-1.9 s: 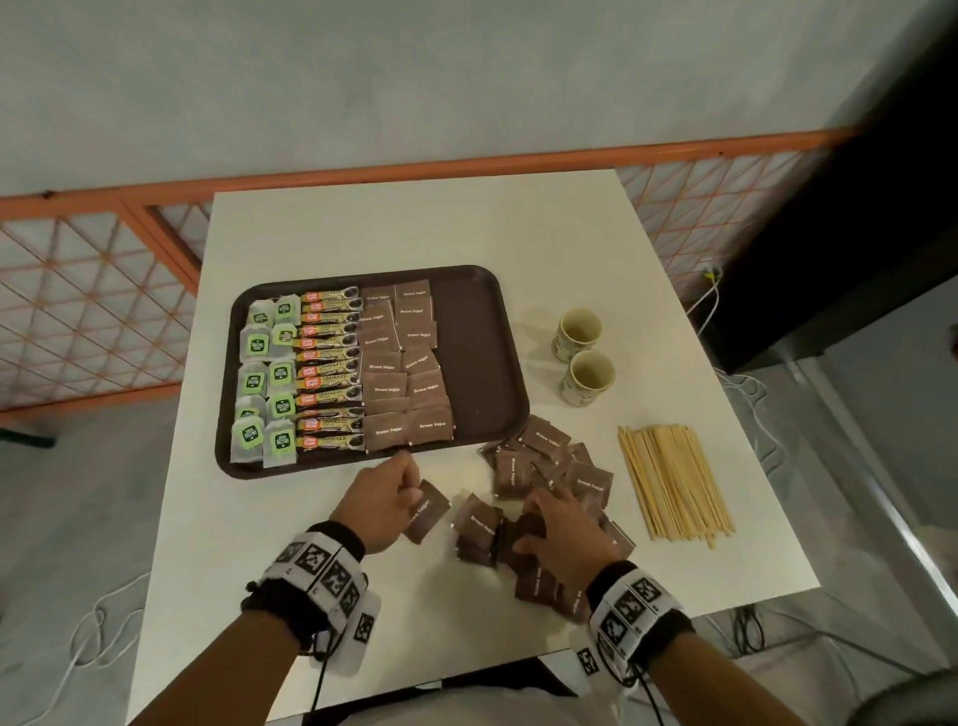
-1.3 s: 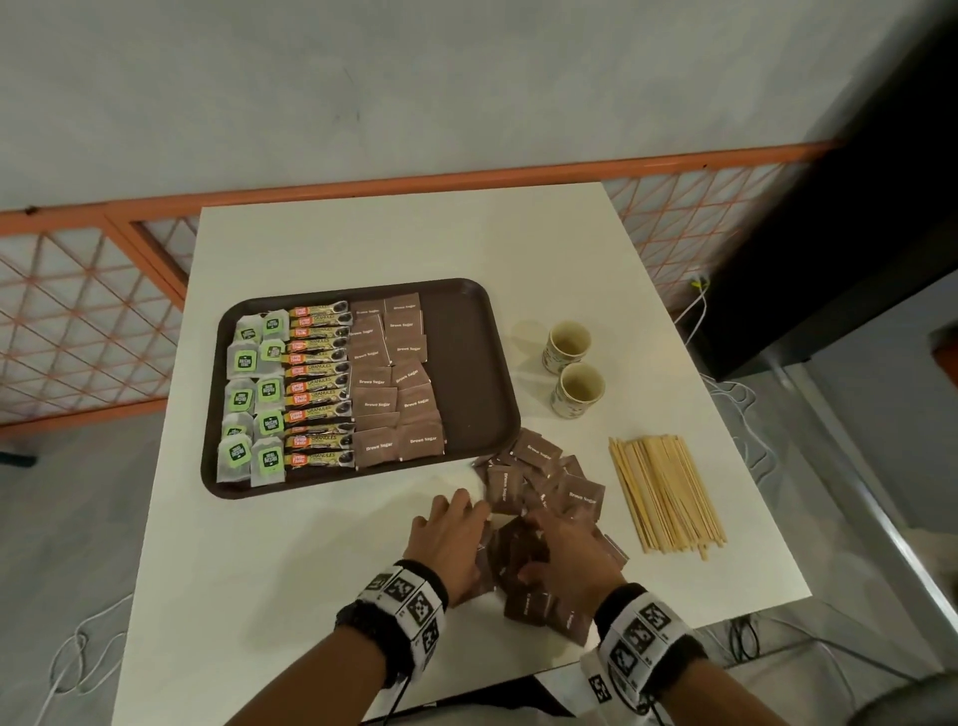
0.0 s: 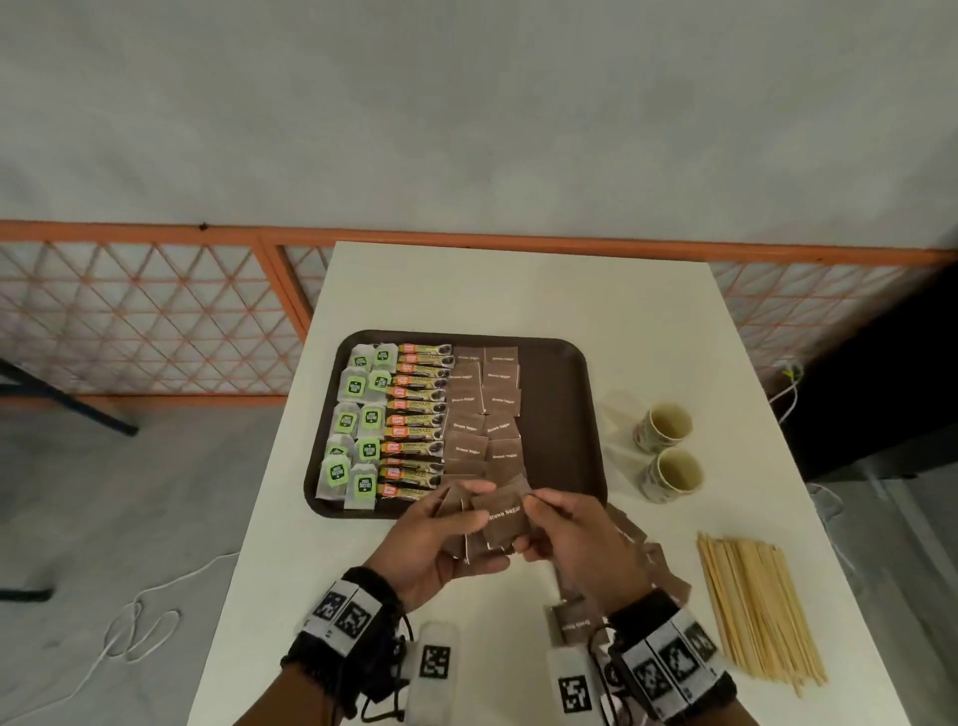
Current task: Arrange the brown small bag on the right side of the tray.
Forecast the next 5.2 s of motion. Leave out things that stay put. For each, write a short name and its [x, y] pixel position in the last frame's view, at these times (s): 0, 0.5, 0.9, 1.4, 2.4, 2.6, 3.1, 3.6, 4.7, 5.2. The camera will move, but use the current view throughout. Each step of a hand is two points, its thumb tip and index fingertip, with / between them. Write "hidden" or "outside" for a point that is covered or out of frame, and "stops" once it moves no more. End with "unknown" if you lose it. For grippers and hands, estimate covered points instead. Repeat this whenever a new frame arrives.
stack of brown sugar packets: [482, 524] [415, 541] [417, 495] [421, 482] [412, 482] [412, 482] [414, 481] [412, 475] [387, 439] [388, 423]
left hand: [488, 518]/[496, 492] [425, 530]/[439, 520] [437, 492]/[441, 489] [427, 476]/[427, 471] [418, 478]/[417, 473] [417, 478]/[415, 473] [420, 478]/[418, 471] [417, 468]/[416, 465] [386, 439]/[393, 428] [385, 428]/[395, 413]
right hand: [527, 499]/[507, 511] [443, 530]/[442, 532] [449, 490]/[447, 495] [513, 427]/[518, 429] [525, 423]/[523, 435] [526, 426]/[522, 442] [521, 434]/[522, 454] [518, 403]/[525, 411] [478, 357]/[484, 363] [453, 355]/[460, 365]

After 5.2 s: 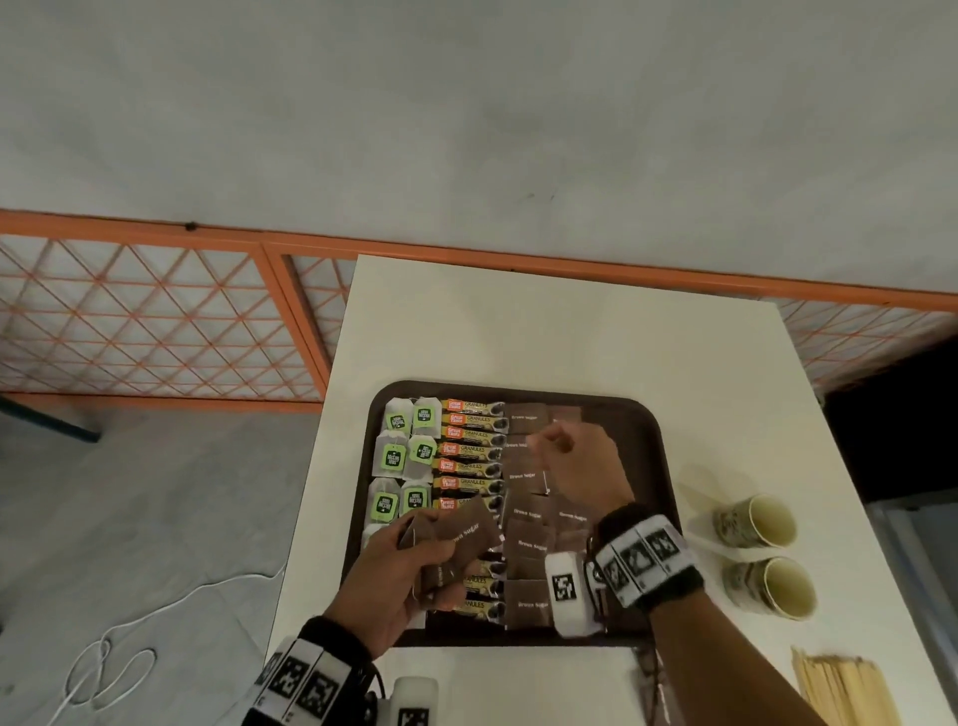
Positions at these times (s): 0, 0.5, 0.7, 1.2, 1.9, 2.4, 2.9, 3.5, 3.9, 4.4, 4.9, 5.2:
stack of brown sugar packets: [457, 539] [467, 558] [441, 583] [467, 572] [488, 538] [449, 586] [486, 558] [500, 565] [471, 583] [499, 553] [483, 591] [447, 601]
brown sugar packet: hidden [565, 486] [578, 427] [566, 422] stops
brown sugar packet: hidden hidden hidden hidden [542, 538] [529, 444] stops
brown sugar packet: hidden hidden hidden hidden hidden hidden hidden [570, 507] [566, 448] stops
brown sugar packet: hidden hidden hidden hidden hidden hidden hidden hidden hidden hidden [530, 508] [524, 476]
left hand: [454, 549]/[463, 522] [488, 552]/[490, 535] [457, 572]/[465, 544] [480, 583]/[485, 537] [520, 560]/[510, 534] [438, 556]/[474, 539] [481, 538]/[495, 515] [531, 573]/[526, 555] [470, 581]/[484, 556] [502, 562]/[507, 528] [487, 579]/[494, 573] [448, 605]/[463, 574]
right hand: [528, 439]/[535, 450] [576, 480]/[575, 491] [586, 430]/[585, 445] [575, 423]/[589, 434] [556, 554]/[561, 564] [538, 451]/[546, 463] [549, 480]/[559, 498] [587, 506]/[584, 507] [575, 448]/[580, 459] [569, 484]/[571, 498] [544, 505]/[543, 512] [537, 472]/[545, 471]

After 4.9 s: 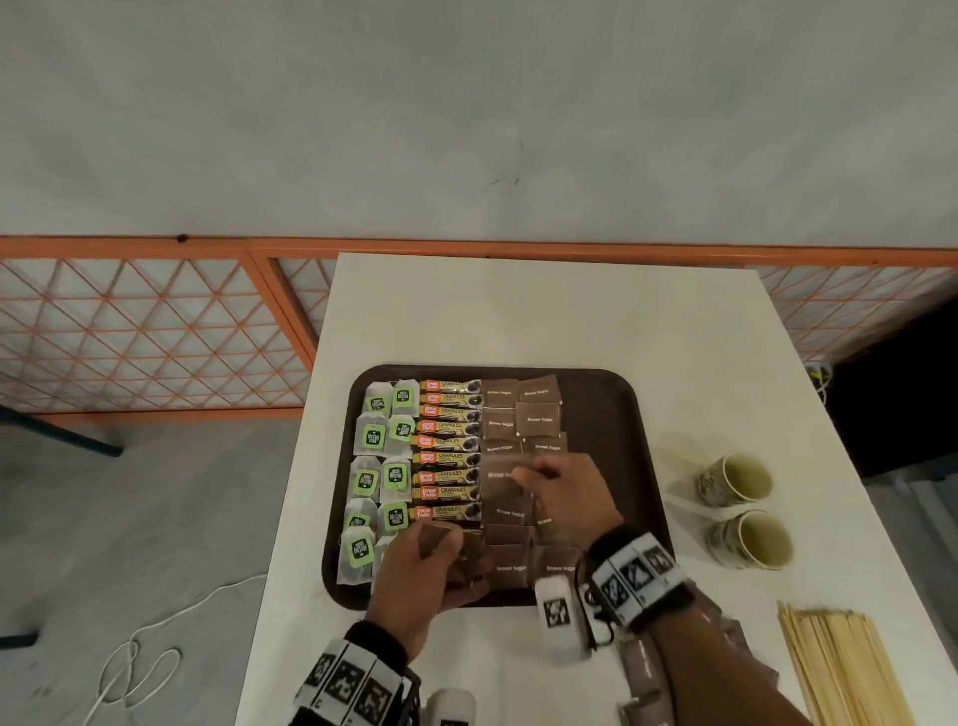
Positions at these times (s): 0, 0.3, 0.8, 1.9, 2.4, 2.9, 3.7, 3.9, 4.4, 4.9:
stack of brown sugar packets: [454, 551] [418, 561] [420, 542] hidden hidden hidden hidden hidden hidden hidden
stack of brown sugar packets: hidden hidden hidden hidden hidden [677, 642] [659, 643] [660, 641] [655, 629] [658, 641]
brown sugar packet: [503, 475] [502, 449] stops
left hand: [457, 539]/[464, 534] [419, 564]/[434, 535] [424, 562]/[427, 519] [496, 528]/[496, 536] [463, 574]/[459, 586] [567, 634]/[565, 645] [647, 669]/[632, 630] [637, 663]/[626, 617] [656, 667]/[627, 615] [658, 667]/[659, 639]
right hand: [515, 470]/[515, 477] [513, 443]/[522, 443] [510, 447]/[525, 447] [562, 451]/[562, 455] [556, 445]/[569, 450] [724, 601]/[729, 613] [672, 667]/[658, 610] [692, 644]/[679, 607] [667, 659]/[669, 606] [675, 649]/[678, 627]

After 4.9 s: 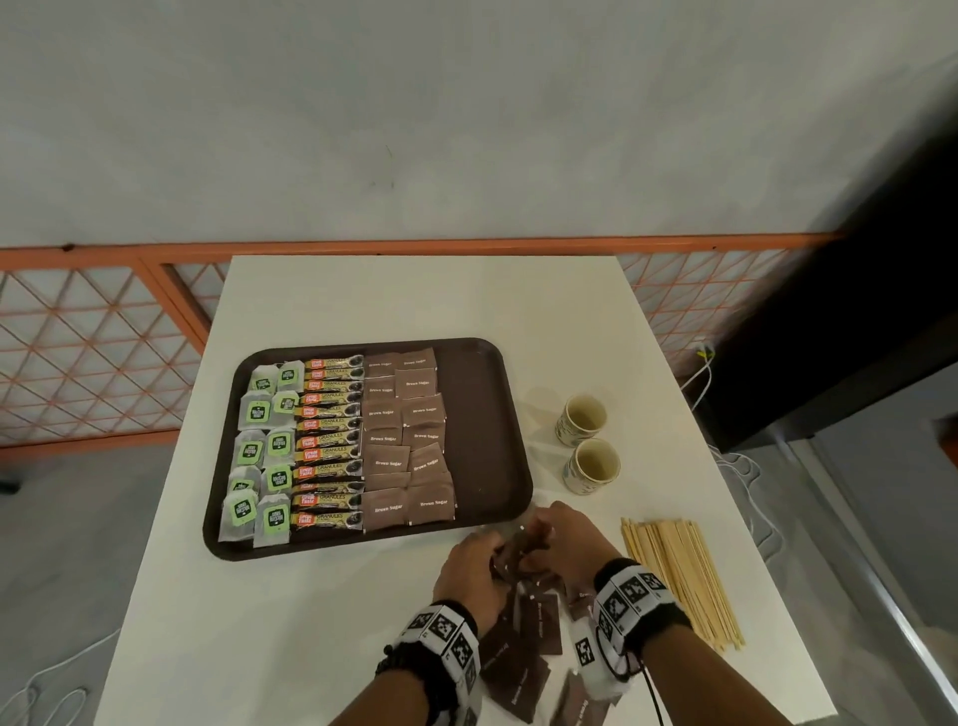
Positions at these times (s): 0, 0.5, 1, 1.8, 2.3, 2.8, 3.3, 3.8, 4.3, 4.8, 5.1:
stack of brown sugar packets: [513, 557] [455, 537] [364, 510] [291, 516] [288, 502] [344, 501] [352, 498] [318, 504] [323, 508] [344, 501] [316, 523]
brown sugar packet: hidden hidden [372, 492] [381, 432] stops
brown sugar packet: hidden hidden hidden hidden hidden hidden [385, 511] [425, 442] [425, 436] stops
left hand: [509, 575]/[512, 554] [456, 520]/[470, 503] [353, 489]/[365, 481] [297, 505]/[301, 489] [286, 518]/[297, 476] [354, 516]/[364, 496] [371, 489]/[376, 481] [338, 493]/[338, 489] [314, 535]/[332, 485] [332, 487]/[359, 478] [334, 524]/[339, 517]
right hand: [526, 560]/[529, 541] [516, 514]/[524, 505] [385, 492]/[390, 503] [397, 431]/[404, 432] [396, 433]/[409, 438] [357, 470]/[362, 479] [380, 494]/[400, 483] [438, 438]/[439, 442] [438, 427]/[451, 438] [341, 516]/[361, 535] [370, 512]/[375, 522]

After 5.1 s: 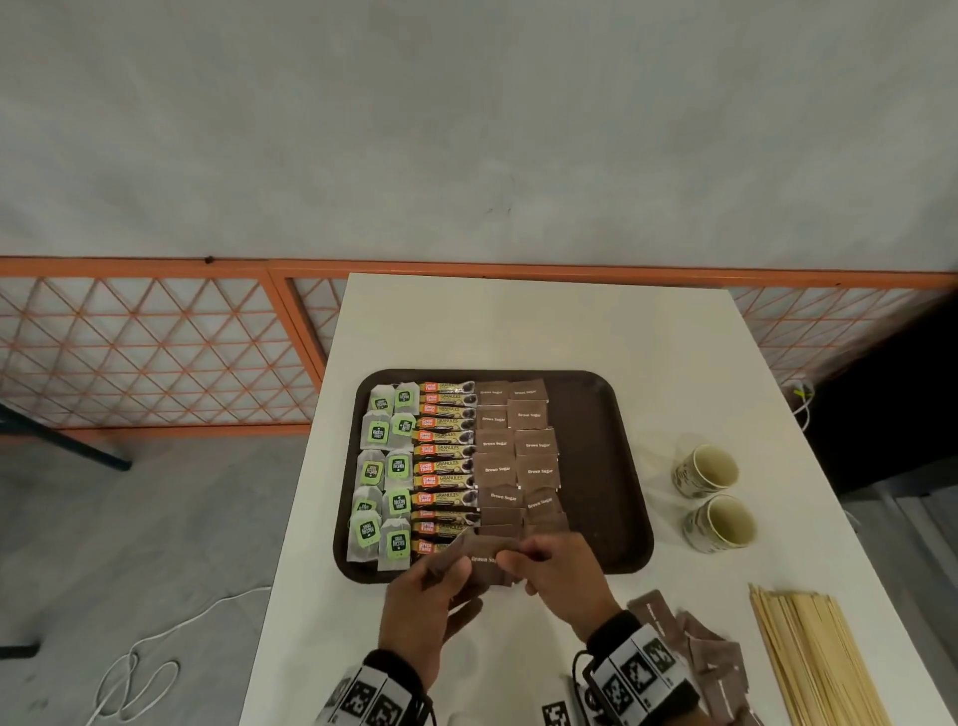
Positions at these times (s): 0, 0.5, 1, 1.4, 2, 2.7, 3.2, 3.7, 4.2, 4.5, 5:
stack of brown sugar packets: [449, 560] [417, 558] hidden hidden hidden hidden hidden hidden hidden hidden hidden
stack of brown sugar packets: hidden hidden hidden hidden hidden outside [630, 705] [627, 696] [601, 638] [559, 613] [480, 562]
brown sugar packet: [489, 558] [500, 496] stops
brown sugar packet: hidden hidden [461, 551] [521, 565] [540, 498] stops
left hand: [469, 564]/[471, 555] [407, 558]/[421, 547] [440, 543]/[464, 536] [514, 587]/[508, 576] [478, 617]/[479, 619] outside/[628, 666] outside/[627, 664] [633, 721]/[628, 685] [606, 659]/[634, 634] [555, 576]/[577, 585] [477, 545]/[486, 529]
right hand: [500, 553]/[504, 565] [508, 490]/[518, 503] [474, 534]/[487, 551] [540, 559]/[538, 568] [551, 496]/[561, 504] outside outside/[729, 639] [718, 714]/[692, 635] [663, 704]/[657, 676] [564, 620]/[585, 566] [499, 566]/[515, 571]

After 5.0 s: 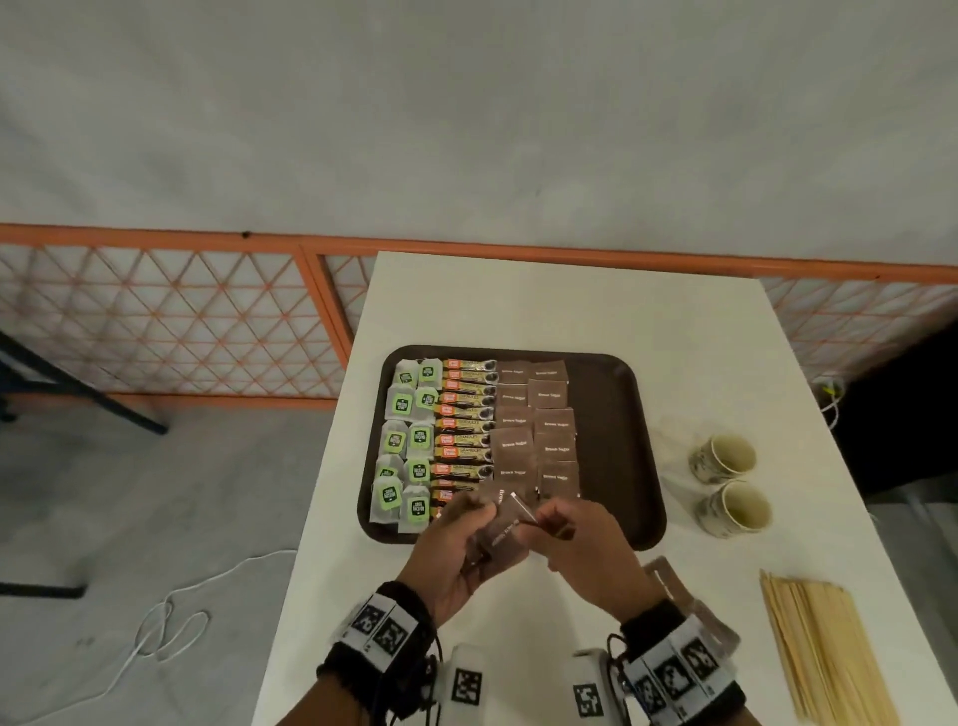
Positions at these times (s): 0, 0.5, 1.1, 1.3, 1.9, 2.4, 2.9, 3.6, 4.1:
stack of brown sugar packets: [497, 527] [499, 583] [460, 553] [458, 544] [514, 583] [508, 581] [489, 566] [504, 531] [444, 479]
brown sugar packet: hidden [518, 590] [519, 512] stops
brown sugar packet: hidden hidden hidden hidden hidden [548, 579] [557, 511] stops
brown sugar packet: hidden hidden hidden hidden hidden hidden hidden [523, 518] [523, 383]
left hand: [495, 511]/[504, 497] [500, 571]/[505, 557] [464, 543]/[471, 524] [457, 527]/[471, 512] [529, 568]/[529, 569] [533, 569]/[530, 569] [485, 572]/[500, 550] [512, 530]/[517, 523] [445, 480]/[457, 450]
right hand: [515, 531]/[530, 538] [512, 554]/[515, 556] [531, 505]/[535, 508] [526, 501]/[538, 513] [537, 554]/[533, 562] [545, 540]/[543, 549] [566, 505]/[569, 505] [532, 530]/[534, 537] [539, 376]/[541, 383]

